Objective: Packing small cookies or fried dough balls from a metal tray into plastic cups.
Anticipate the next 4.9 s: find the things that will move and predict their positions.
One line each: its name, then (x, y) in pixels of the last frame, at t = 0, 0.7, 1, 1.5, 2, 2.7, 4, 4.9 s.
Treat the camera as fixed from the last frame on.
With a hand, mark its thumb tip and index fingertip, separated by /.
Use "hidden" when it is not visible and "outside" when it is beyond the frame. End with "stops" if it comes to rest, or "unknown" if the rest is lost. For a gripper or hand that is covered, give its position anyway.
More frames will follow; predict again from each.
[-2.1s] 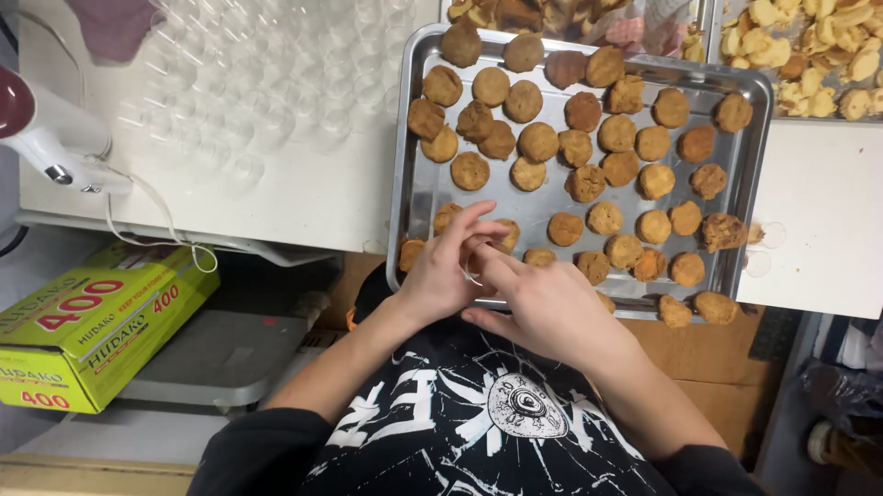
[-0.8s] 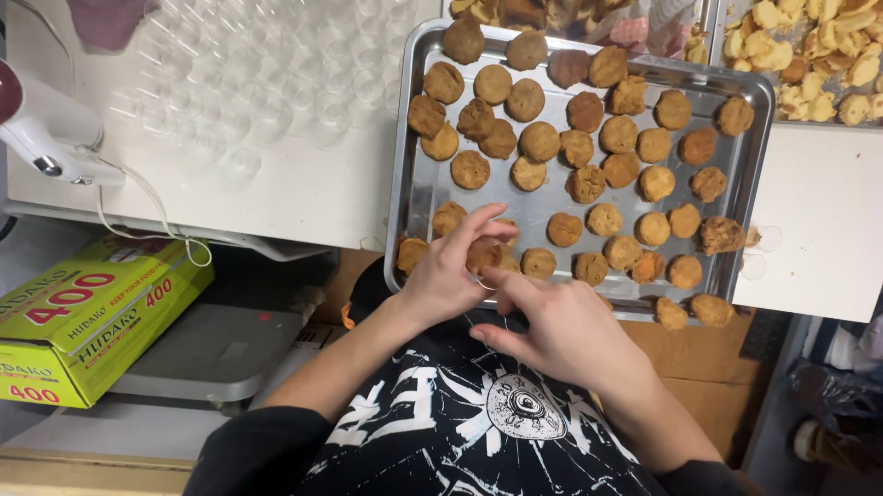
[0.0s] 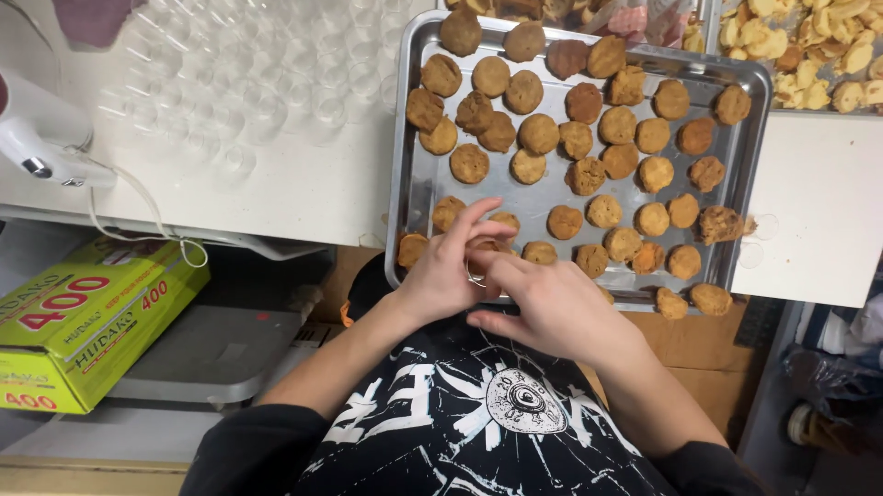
clear plastic cup: (484, 262) (528, 269) (545, 269) (573, 274) (592, 279) (613, 283) hidden hidden
round brown cookie: (481, 258) (526, 265) (546, 262) (572, 270) (593, 276) (610, 280) hidden hidden
clear plastic cup: (235, 165) (235, 165) (235, 165) (235, 165) (235, 165) (235, 165) hidden (190, 161)
round brown cookie: (564, 222) (564, 222) (564, 222) (564, 222) (564, 222) (564, 222) (564, 222) (507, 252)
left hand: (502, 286)/(496, 200) (525, 280)/(553, 205) (565, 291)/(567, 210) (588, 287)/(591, 220) (611, 305)/(602, 215) (625, 306)/(622, 217) (445, 243)/(430, 212) (227, 150)/(155, 146)
right hand: (473, 324)/(482, 271) (523, 331)/(555, 302) (553, 348)/(590, 320) (581, 349)/(609, 315) (590, 353)/(615, 307) (623, 324)/(647, 276) (632, 256)/(649, 231) (529, 259)/(536, 241)

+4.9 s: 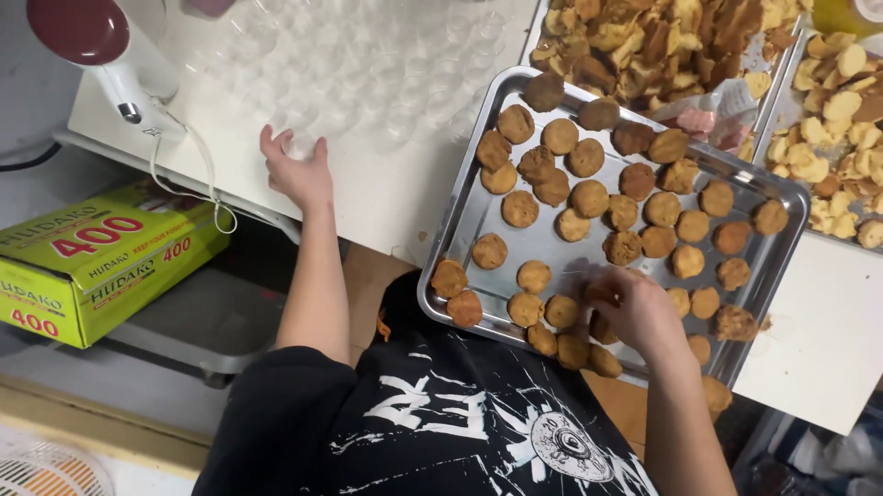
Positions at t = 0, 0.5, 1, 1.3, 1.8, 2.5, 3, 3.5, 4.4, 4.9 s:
clear plastic cup: (297, 145) (525, 263) (546, 267) (558, 265) (563, 275) stops
round brown cookie: (602, 292) (592, 264) (597, 258) (593, 254) (600, 264) (590, 261) (583, 263) stops
left hand: (327, 142)/(267, 125) (536, 285)/(519, 221) (538, 284)/(540, 224) (548, 283)/(545, 224) (557, 303)/(556, 228) (551, 295)/(558, 231) (547, 290)/(566, 234) (551, 304)/(557, 230) stops
right hand: (594, 303)/(604, 288) (558, 283)/(574, 266) (536, 286)/(543, 257) (530, 294)/(541, 267) (518, 324)/(532, 279) (529, 324)/(548, 294) (527, 317)/(549, 299) (526, 322)/(554, 321) (524, 334)/(560, 329) (519, 330)/(551, 321)

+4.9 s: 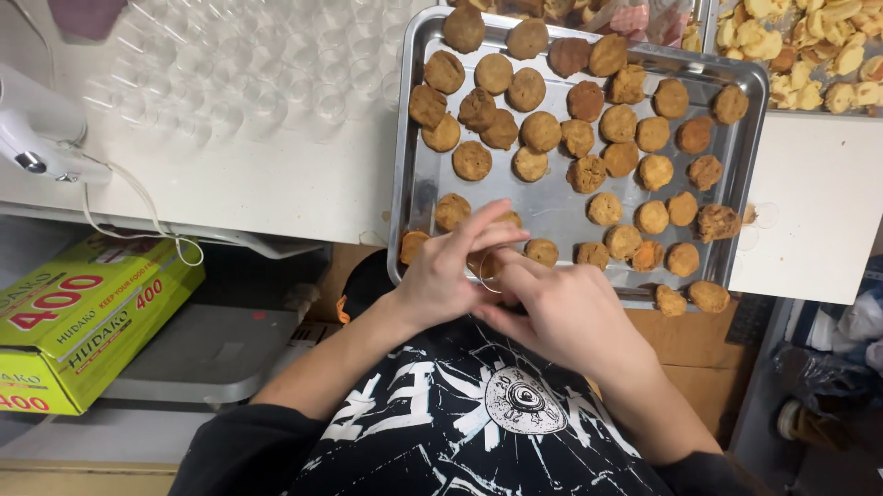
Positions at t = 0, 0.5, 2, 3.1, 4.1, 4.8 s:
clear plastic cup: (494, 269) (493, 265) (515, 273) (706, 280) hidden hidden
round brown cookie: (484, 263) (486, 259) (510, 272) (695, 277) hidden hidden
round brown cookie: (453, 211) (453, 211) (453, 211) (453, 211) (389, 249) (423, 256)
left hand: (516, 284)/(503, 204) (514, 285)/(509, 207) (527, 298)/(517, 207) (629, 316)/(641, 264) (333, 207)/(323, 186) (309, 187)/(284, 184)
right hand: (481, 316)/(513, 300) (475, 322)/(516, 292) (499, 344)/(527, 296) (680, 288)/(705, 271) (417, 257)/(410, 208) (448, 257)/(453, 239)

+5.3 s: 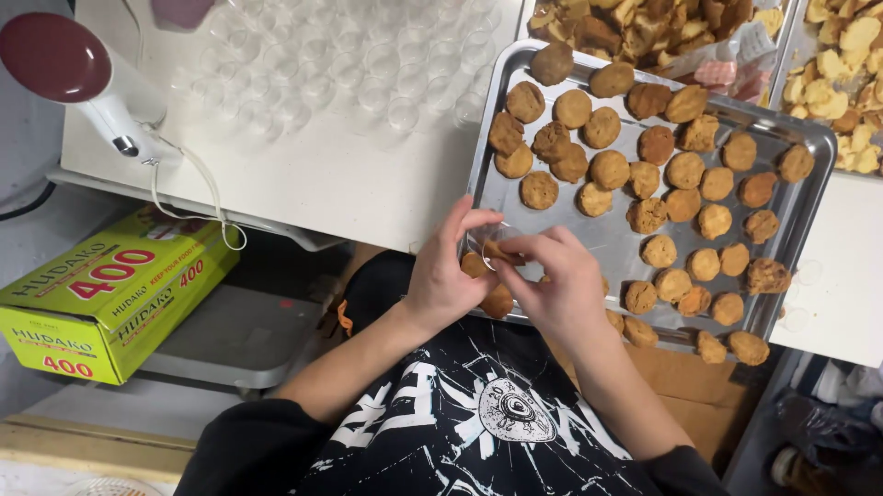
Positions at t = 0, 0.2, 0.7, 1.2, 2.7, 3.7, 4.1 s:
clear plastic cup: (491, 248) (490, 246) (505, 253) (579, 279) (627, 290) (638, 296) (640, 291)
round brown cookie: (501, 251) (493, 245) (511, 242) (618, 278) (665, 294) (688, 308) (685, 303)
left hand: (507, 265)/(463, 195) (502, 266)/(469, 197) (525, 284)/(495, 214) (590, 298)/(579, 239) (635, 305)/(639, 246) (640, 313)/(645, 248) (640, 311)/(643, 246)
right hand: (501, 262)/(506, 242) (502, 262)/(502, 243) (494, 302)/(521, 241) (564, 354)/(586, 262) (622, 353)/(626, 292) (637, 352)/(651, 304) (628, 346)/(647, 295)

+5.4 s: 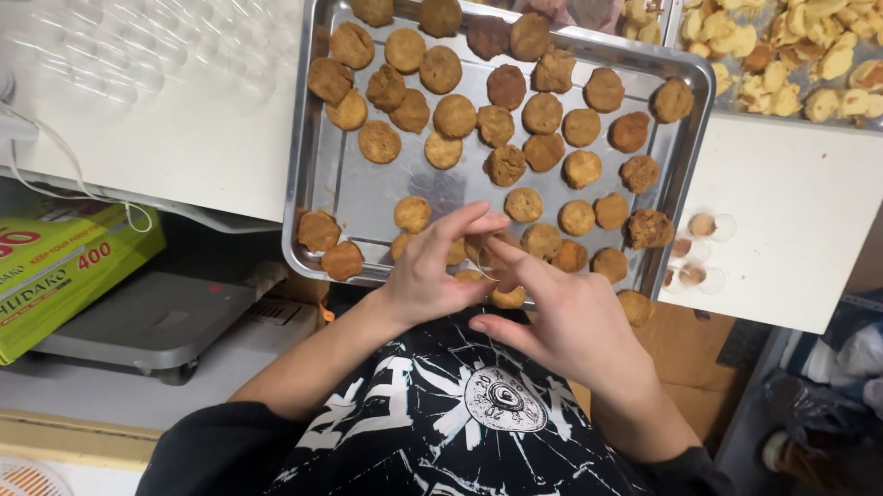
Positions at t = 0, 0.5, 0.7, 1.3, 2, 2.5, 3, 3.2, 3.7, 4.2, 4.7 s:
clear plastic cup: (490, 256) (495, 260) (494, 259) (479, 236) (444, 250) (439, 254) (442, 262) stops
round brown cookie: (484, 251) (493, 251) (490, 251) (450, 242) (420, 252) (420, 252) (419, 260) stops
left hand: (506, 274)/(483, 199) (502, 283)/(489, 209) (500, 280)/(490, 210) (453, 218)/(492, 198) (424, 197)/(468, 197) (414, 198)/(462, 206) (440, 214)/(471, 227) (445, 216)/(474, 233) (442, 211)/(473, 219) (442, 214)/(472, 218) (438, 211)/(470, 212)
right hand: (471, 324)/(492, 241) (469, 324)/(489, 270) (466, 320)/(487, 263) (507, 265)/(505, 207) (444, 293)/(459, 185) (468, 277)/(462, 239) (452, 325)/(447, 265) (424, 342)/(418, 262) (420, 339)/(416, 262) (419, 323)/(403, 265) (418, 323)/(405, 269)

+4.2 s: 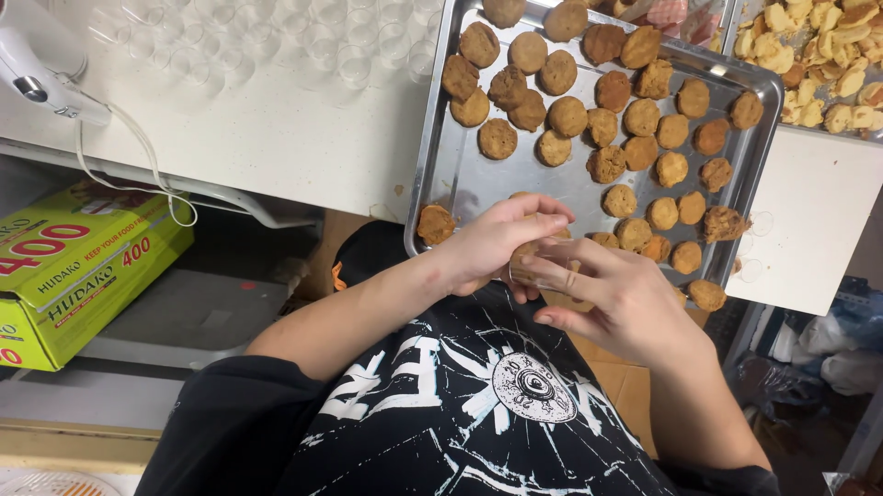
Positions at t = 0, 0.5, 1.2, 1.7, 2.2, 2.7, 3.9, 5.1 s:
clear plastic cup: (542, 263) (539, 262) (539, 257) (549, 259) (556, 271) (632, 285) (741, 292) (786, 256)
round brown cookie: (526, 260) (523, 260) (523, 255) (532, 256) (540, 267) (614, 284) (734, 298) (777, 253)
round orange-brown cookie: (655, 249) (655, 249) (655, 249) (655, 249) (655, 249) (655, 249) (655, 249) (630, 266)
left hand: (555, 216)/(570, 220) (552, 213)/(571, 214) (552, 207)/(569, 206) (554, 208)/(569, 211) (566, 214)/(582, 222) (627, 229)/(636, 232) (743, 273)/(724, 250) (448, 232)/(449, 219)
right hand: (536, 323)/(524, 266) (532, 323)/(522, 270) (541, 312)/(538, 270) (555, 304)/(550, 262) (568, 305)/(554, 277) (649, 315)/(641, 290) (741, 359)/(760, 306) (609, 291)/(615, 264)

